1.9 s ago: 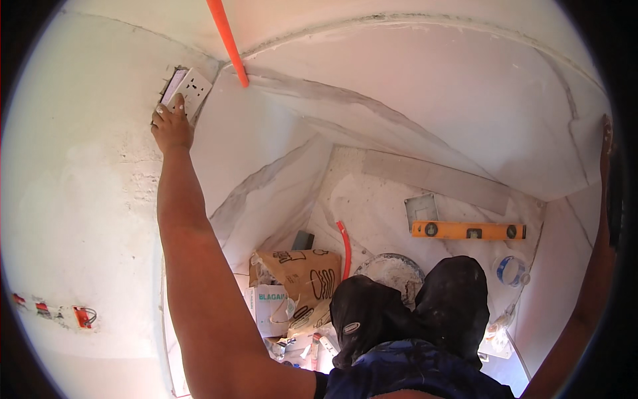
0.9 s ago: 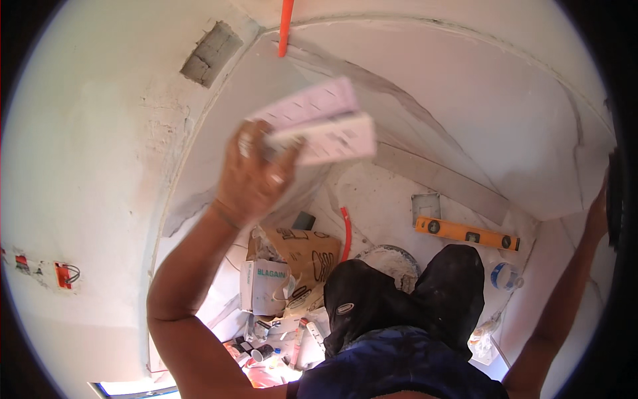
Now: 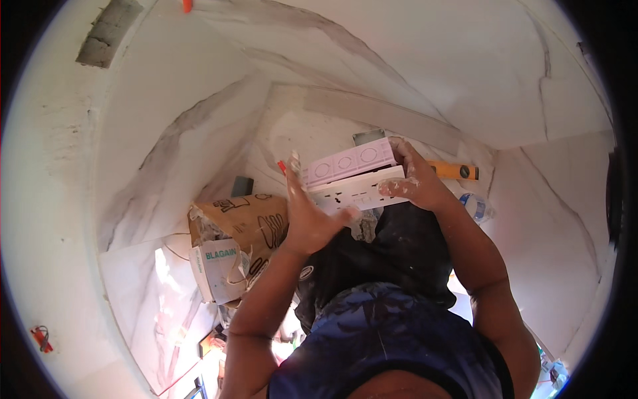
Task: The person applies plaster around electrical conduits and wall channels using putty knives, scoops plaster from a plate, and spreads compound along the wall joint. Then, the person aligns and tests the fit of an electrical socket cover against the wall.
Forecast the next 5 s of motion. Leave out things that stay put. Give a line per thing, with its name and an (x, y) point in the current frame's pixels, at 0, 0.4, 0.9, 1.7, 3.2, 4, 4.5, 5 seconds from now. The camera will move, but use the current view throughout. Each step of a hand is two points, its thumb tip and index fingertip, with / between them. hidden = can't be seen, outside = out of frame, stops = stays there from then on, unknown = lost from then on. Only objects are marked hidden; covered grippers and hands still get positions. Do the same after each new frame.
white electrical socket cover: (356, 193) (354, 208) (353, 206) (371, 187) (372, 172) (372, 165) (366, 161) (363, 162)
pink plastic electrical back box: (346, 163) (340, 182) (319, 186) (297, 171) (343, 158) (351, 155) (347, 155) (345, 155)
left hand: (343, 196)/(310, 156) (305, 197)/(326, 182) (295, 210)/(295, 193) (288, 188)/(277, 182) (349, 196)/(299, 174) (354, 190)/(323, 171) (350, 186)/(320, 172) (337, 188)/(301, 173)
right hand: (382, 188)/(380, 145) (379, 207)/(371, 152) (355, 188)/(363, 158) (376, 156)/(365, 149) (382, 139)/(365, 135) (372, 140)/(366, 129) (363, 146)/(363, 132) (363, 145)/(362, 132)

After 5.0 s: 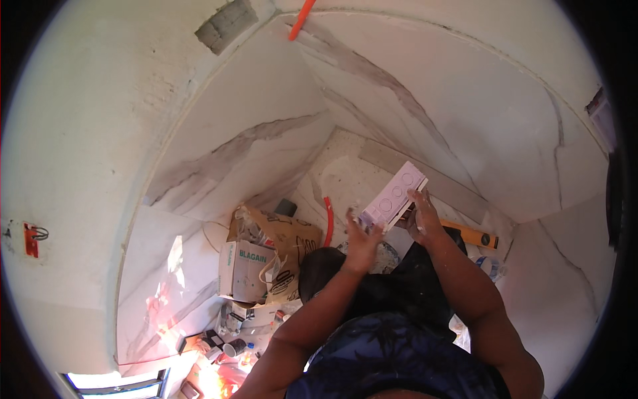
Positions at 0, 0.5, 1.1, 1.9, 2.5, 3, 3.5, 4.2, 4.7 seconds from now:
left hand: (381, 220)/(353, 203) (221, 137)/(193, 107) (216, 138)/(186, 116) stops

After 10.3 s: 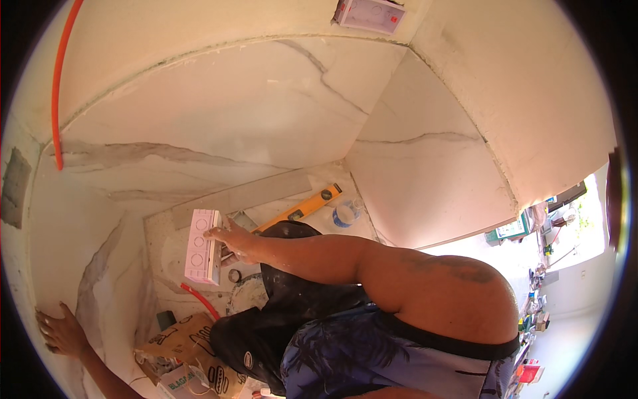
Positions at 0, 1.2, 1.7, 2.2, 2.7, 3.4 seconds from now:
white electrical socket cover: (216, 248) (220, 245) (223, 212) (206, 248) (201, 263) (163, 291)
pink plastic electrical back box: (199, 245) (205, 241) (208, 211) (201, 260) (200, 271) hidden
right hand: (205, 235)/(215, 221) (209, 227)/(213, 224) (207, 197)/(217, 197) (195, 258)/(189, 232) (209, 270)/(186, 256) (52, 276)/(34, 267)

